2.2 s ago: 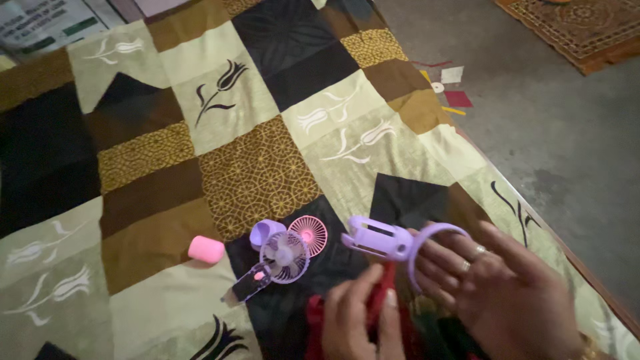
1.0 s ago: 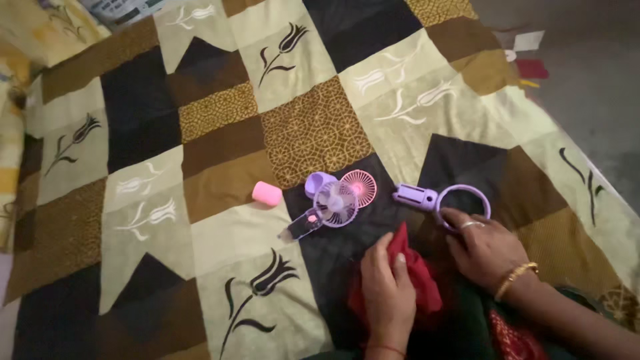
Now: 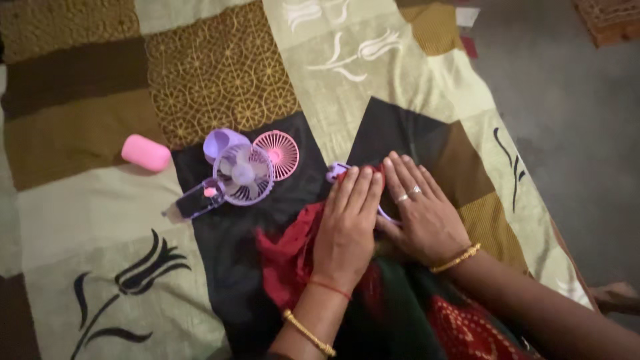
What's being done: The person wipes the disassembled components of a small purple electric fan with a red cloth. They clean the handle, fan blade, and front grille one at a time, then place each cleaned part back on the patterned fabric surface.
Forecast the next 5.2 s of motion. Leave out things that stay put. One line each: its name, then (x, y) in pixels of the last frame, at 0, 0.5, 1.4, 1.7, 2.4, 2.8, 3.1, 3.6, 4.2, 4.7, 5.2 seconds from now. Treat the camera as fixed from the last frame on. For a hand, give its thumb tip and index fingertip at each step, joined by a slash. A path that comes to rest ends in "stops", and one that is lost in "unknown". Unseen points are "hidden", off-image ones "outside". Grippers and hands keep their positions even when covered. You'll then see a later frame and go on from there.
purple fan handle with ring frame: (382, 212) (377, 186) (382, 208) (380, 187) (375, 180) (388, 213) (384, 206) (394, 212) (405, 220) (388, 185) (386, 187)
red cloth: (294, 250) (294, 249) (298, 246) (295, 240) (298, 256) (296, 230) (296, 230) (296, 242) (318, 219) (308, 227) (312, 219)
left hand: (371, 207)/(377, 171) (363, 199)/(366, 163) (380, 187)/(380, 160) (375, 177)/(377, 149) (363, 203)/(368, 179) (375, 169)/(376, 137) (362, 166)/(363, 133) (349, 189)/(350, 158) (395, 166)/(389, 133) (363, 203)/(373, 176) (360, 208)/(363, 191)

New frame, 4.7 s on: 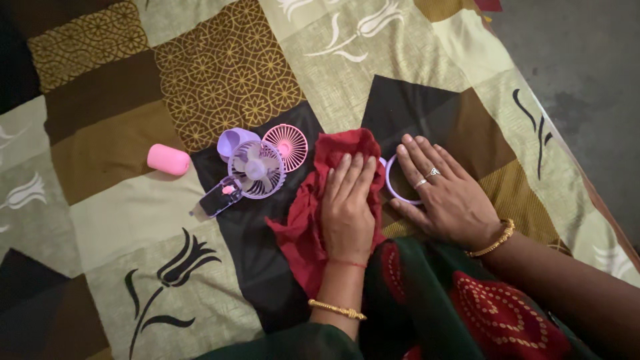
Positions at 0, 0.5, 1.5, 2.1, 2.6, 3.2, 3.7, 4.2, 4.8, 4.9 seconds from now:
purple fan handle with ring frame: (387, 166) (384, 168) (405, 199) (401, 195) (385, 168) (358, 164) (378, 181) (401, 201) (365, 168) (386, 170)
red cloth: (308, 215) (309, 207) (311, 218) (307, 224) (303, 241) (303, 229) (305, 242) (308, 222) (311, 237) (310, 240)
left hand: (362, 186)/(371, 157) (357, 193)/(359, 174) (379, 202)/(380, 177) (377, 158)/(368, 147) (370, 192)/(361, 175) (382, 177)/(376, 154) (376, 197)/(370, 178) (387, 157)/(380, 145) (381, 186)/(377, 164) (379, 189)/(376, 168)

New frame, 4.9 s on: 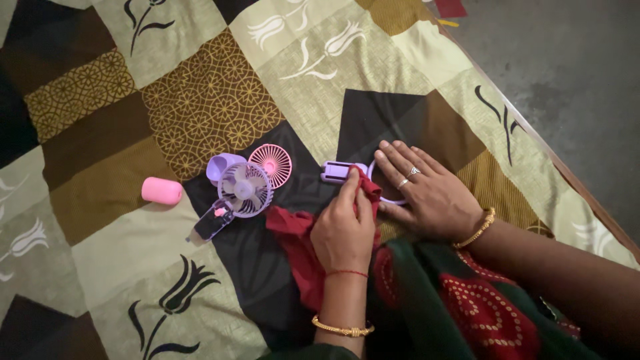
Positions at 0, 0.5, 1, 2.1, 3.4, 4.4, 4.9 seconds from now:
purple fan handle with ring frame: (366, 172) (365, 176) (335, 178) (350, 171) (365, 169) stops
red cloth: (302, 248) (295, 254) (302, 245) (308, 246) (290, 242) (292, 252) (296, 245)
left hand: (362, 191)/(357, 171) (349, 201)/(344, 190) (363, 179)/(358, 160) (367, 186)/(361, 165) (340, 185)/(335, 173) (344, 198)/(335, 185) (345, 179)/(338, 172)

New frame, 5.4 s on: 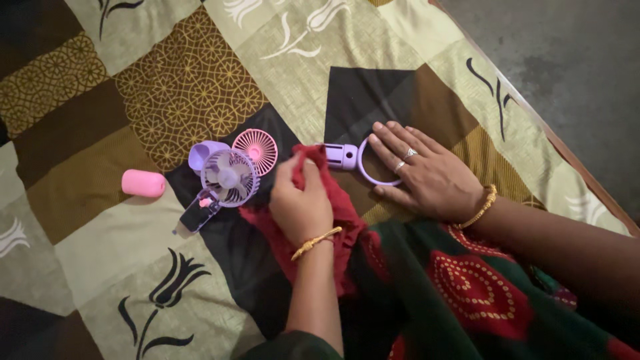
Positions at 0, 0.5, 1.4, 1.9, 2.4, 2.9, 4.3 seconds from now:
purple fan handle with ring frame: (355, 157) (357, 152) (359, 155) (359, 154) (359, 157) (366, 147) (357, 153)
red cloth: (338, 220) (287, 234) (291, 234) (288, 235) (287, 231) (293, 228) (293, 236)
left hand: (313, 161)/(306, 157) (343, 173)/(336, 162) (337, 163)/(328, 156) (341, 168)/(333, 162) (340, 155)/(329, 144) (358, 161)/(351, 146) (354, 177)/(348, 164)

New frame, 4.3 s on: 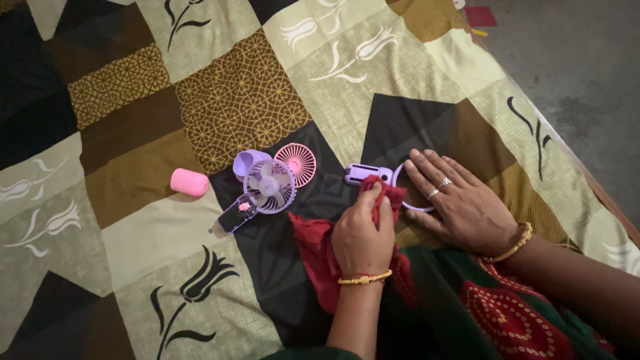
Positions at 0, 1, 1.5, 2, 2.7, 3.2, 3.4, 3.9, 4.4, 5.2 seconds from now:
purple fan handle with ring frame: (390, 176) (389, 179) (388, 180) (388, 178) (391, 178) (391, 178) (391, 178) (395, 176) (390, 180) (409, 167)
red cloth: (320, 250) (314, 249) (310, 249) (313, 250) (315, 252) (311, 248) (311, 248) (317, 247) (306, 248) (316, 230)
left hand: (385, 199)/(379, 186) (376, 199)/(369, 186) (358, 194)/(348, 182) (372, 200)/(367, 185) (371, 202)/(366, 187) (362, 192)/(352, 176) (366, 194)/(355, 178) (381, 202)/(373, 179) (369, 199)/(360, 178) (395, 184)/(381, 155)
right hand: (410, 215)/(410, 161) (408, 216)/(409, 161) (407, 217)/(409, 161) (411, 214)/(410, 162) (464, 158)/(469, 114) (463, 165)/(463, 119) (457, 193)/(441, 151) (450, 195)/(426, 159) stops

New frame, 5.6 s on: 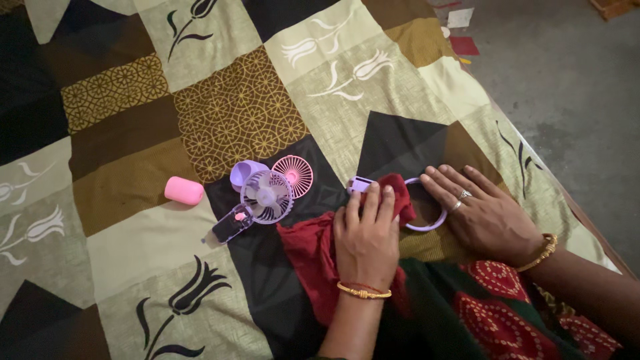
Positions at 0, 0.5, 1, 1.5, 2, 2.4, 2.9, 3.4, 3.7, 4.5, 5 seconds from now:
purple fan handle with ring frame: (408, 183) (397, 187) (401, 186) (395, 191) (390, 196) (394, 191) (390, 192) (393, 192) (364, 179) (388, 197) (410, 181)
red cloth: (319, 255) (317, 257) (318, 255) (318, 258) (352, 269) (317, 259) (316, 257) (321, 256) (318, 250) (321, 261) (322, 250)
left hand: (397, 216)/(386, 187) (385, 218)/(388, 199) (385, 208)/(386, 180) (385, 218)/(392, 202) (357, 226)/(363, 216) (389, 212)/(392, 192) (385, 218)/(390, 205) (390, 219)/(392, 209) (399, 203)/(395, 194) (387, 218)/(387, 217) (391, 207)/(393, 174)
right hand: (444, 214)/(426, 175) (445, 213)/(426, 175) (447, 212)/(426, 175) (447, 213)/(426, 175) (447, 213)/(427, 175) (446, 216)/(426, 176) (447, 215)/(427, 176) (440, 233)/(429, 182) (420, 251)/(409, 211) (414, 242)/(401, 200) (415, 242)/(407, 208)

